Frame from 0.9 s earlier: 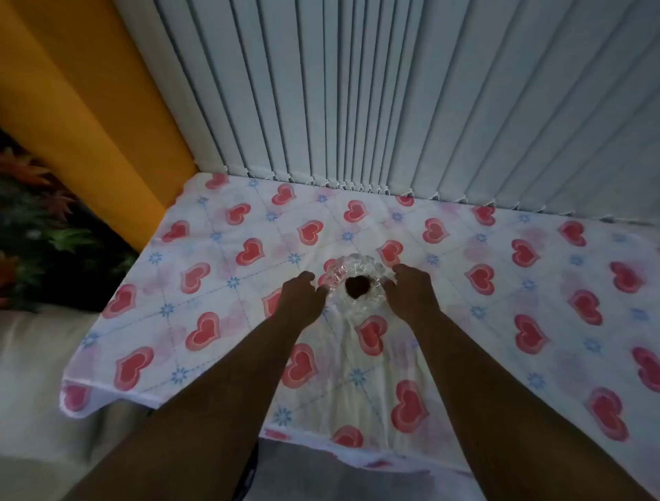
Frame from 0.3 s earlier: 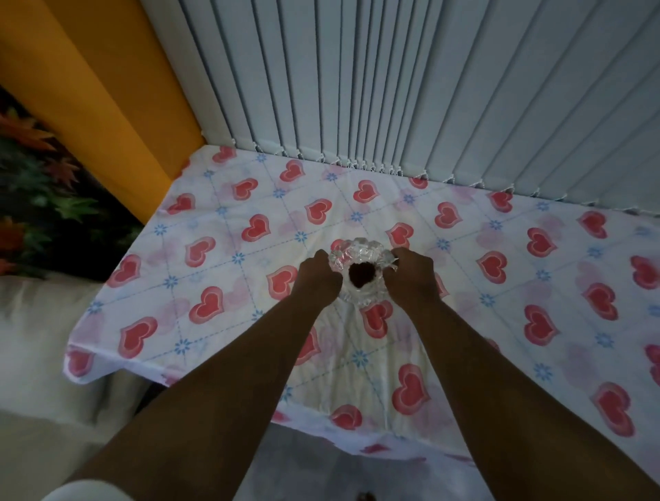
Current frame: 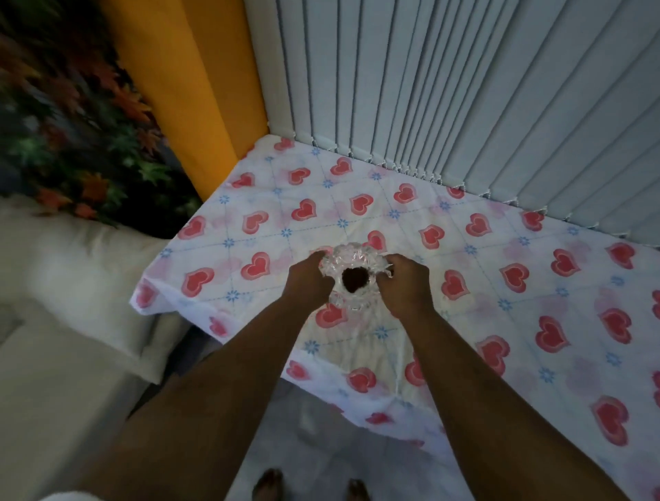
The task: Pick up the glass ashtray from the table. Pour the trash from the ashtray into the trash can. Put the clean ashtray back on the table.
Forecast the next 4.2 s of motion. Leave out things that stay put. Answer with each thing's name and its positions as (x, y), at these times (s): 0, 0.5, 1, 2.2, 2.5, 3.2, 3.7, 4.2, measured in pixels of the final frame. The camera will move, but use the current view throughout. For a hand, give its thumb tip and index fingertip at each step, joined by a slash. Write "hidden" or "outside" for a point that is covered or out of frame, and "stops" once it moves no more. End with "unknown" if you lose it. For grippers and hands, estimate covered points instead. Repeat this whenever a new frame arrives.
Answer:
glass ashtray: (355, 276) (209, 382) (206, 415) (217, 406) (219, 414) (220, 413) (232, 387) (225, 395)
left hand: (327, 279)/(328, 259) (187, 395)/(178, 377) (187, 433)/(181, 416) (196, 414)/(181, 408) (199, 412)/(182, 407) (201, 411)/(183, 406) (234, 419)/(203, 391) (234, 415)/(204, 391)
right hand: (380, 273)/(383, 263) (237, 363)/(235, 347) (219, 405)/(226, 389) (220, 421)/(212, 392) (228, 426)/(205, 406) (227, 425)/(207, 405) (235, 377)/(231, 380) (226, 408)/(229, 371)

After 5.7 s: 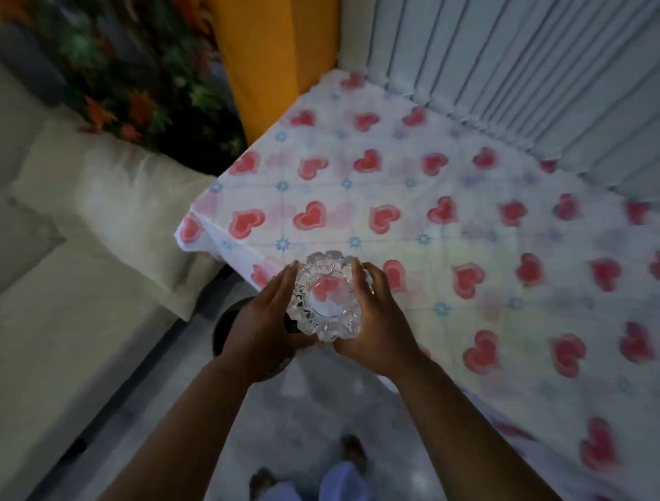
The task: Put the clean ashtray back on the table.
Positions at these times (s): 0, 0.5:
glass ashtray: (328, 295) (464, 233)
left hand: (326, 338)/(294, 260) (459, 269)/(460, 212)
right hand: (322, 338)/(354, 257) (452, 265)/(494, 204)

